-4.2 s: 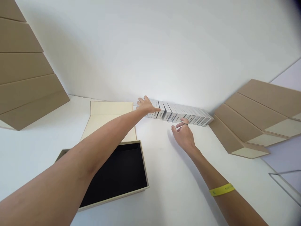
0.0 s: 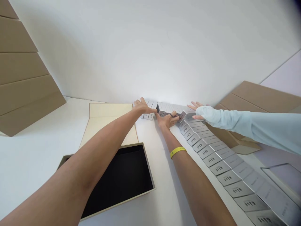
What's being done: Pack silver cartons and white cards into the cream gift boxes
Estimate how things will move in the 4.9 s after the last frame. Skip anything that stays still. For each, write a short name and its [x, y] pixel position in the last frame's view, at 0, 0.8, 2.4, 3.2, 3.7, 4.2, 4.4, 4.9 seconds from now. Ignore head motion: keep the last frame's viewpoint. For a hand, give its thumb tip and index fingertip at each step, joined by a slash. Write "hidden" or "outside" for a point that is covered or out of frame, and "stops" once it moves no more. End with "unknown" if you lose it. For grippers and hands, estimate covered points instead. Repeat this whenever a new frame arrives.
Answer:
bunch of silver cartons: [148, 111] [146, 112] [56, 121] stops
bunch of silver cartons: [168, 110] [166, 111] hidden [59, 89] [45, 91] stops
row of silver cartons: [200, 138] [200, 138] [200, 138] [200, 138] [200, 138] [205, 140] [205, 142] [203, 142]
row of silver cartons: [249, 191] [249, 191] [249, 191] [249, 191] [249, 191] [285, 205] [289, 207] [270, 194]
left hand: [156, 112]/[142, 101] [156, 112]/[144, 99] [21, 105]/[23, 114] outside unknown
right hand: [161, 111]/[172, 110] [156, 114]/[171, 113] unknown

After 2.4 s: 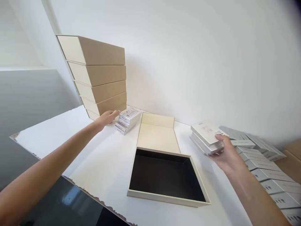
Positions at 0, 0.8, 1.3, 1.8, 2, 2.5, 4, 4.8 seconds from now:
bunch of silver cartons: hidden [132, 102] [143, 109] stops
row of silver cartons: [259, 164] [259, 164] [259, 164] [280, 183] [280, 187] [275, 186] [220, 170] [217, 161]
row of silver cartons: [285, 198] [285, 198] [285, 198] outside outside outside outside [266, 208]
left hand: [121, 111]/[118, 115] [111, 152]/[107, 150] unknown

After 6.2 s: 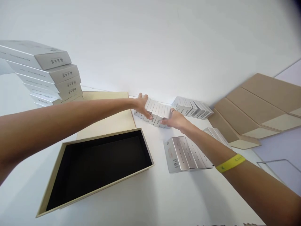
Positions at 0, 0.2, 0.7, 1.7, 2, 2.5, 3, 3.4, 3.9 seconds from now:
row of silver cartons: [154, 112] [155, 105] [161, 102] [171, 104] [167, 104] stops
row of silver cartons: [190, 153] [190, 153] [190, 153] [190, 153] [198, 151] [204, 155] [205, 157] [204, 156] [203, 154]
left hand: [152, 120]/[149, 98] [158, 113]/[146, 93] [162, 108]/[152, 93] [163, 114]/[158, 95] [190, 182]/[187, 143] [199, 179]/[194, 146] [194, 172]/[191, 144] [203, 185]/[191, 144] [212, 180]/[195, 144]
right hand: [159, 123]/[166, 111] [164, 113]/[170, 101] [169, 109]/[174, 98] [224, 130]/[226, 127] [222, 137]/[219, 137] [232, 152]/[222, 150] [232, 156]/[223, 155] stops

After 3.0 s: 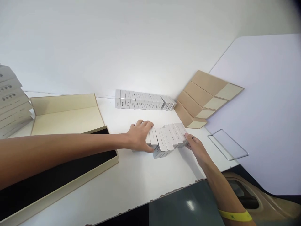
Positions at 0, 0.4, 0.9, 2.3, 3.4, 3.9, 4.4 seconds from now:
left hand: [155, 152]/[153, 130] [163, 160]/[154, 131] [169, 154]/[158, 130] unknown
right hand: [185, 133]/[181, 134] [185, 133]/[182, 135] [185, 134]/[182, 135] [175, 100]/[175, 101] [190, 120]/[187, 121] [200, 137]/[192, 134] [188, 136]/[182, 135]

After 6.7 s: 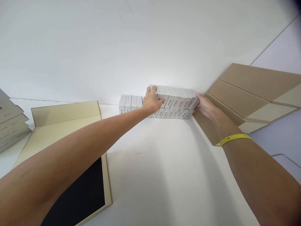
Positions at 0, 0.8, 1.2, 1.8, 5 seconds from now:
row of silver cartons: [174, 98] [174, 97] [172, 96] [175, 97] [163, 99]
left hand: [163, 100]/[158, 89] [164, 101]/[158, 89] [173, 104]/[158, 85] [171, 101]/[158, 87] [75, 215]/[78, 151]

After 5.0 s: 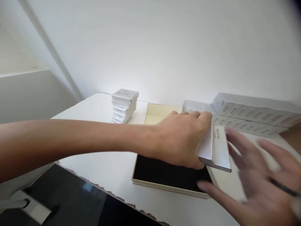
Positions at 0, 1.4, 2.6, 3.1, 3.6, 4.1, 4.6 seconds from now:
pair of silver cartons: [214, 144] [150, 166] stops
silver carton: [125, 95] [125, 95] [125, 95] [128, 94] [156, 126] [175, 157] [185, 172]
silver carton: [124, 102] [124, 102] [124, 102] [123, 101] [167, 141] [195, 171] [265, 198]
left hand: [202, 166]/[203, 131] [130, 190]/[136, 136] [126, 160]/[132, 134] [127, 107]/[139, 97] [171, 137]/[186, 120] [186, 165]/[189, 138] [202, 172]/[197, 159]
right hand: [208, 182]/[249, 140] [173, 188]/[182, 150] [165, 191]/[170, 146] unknown

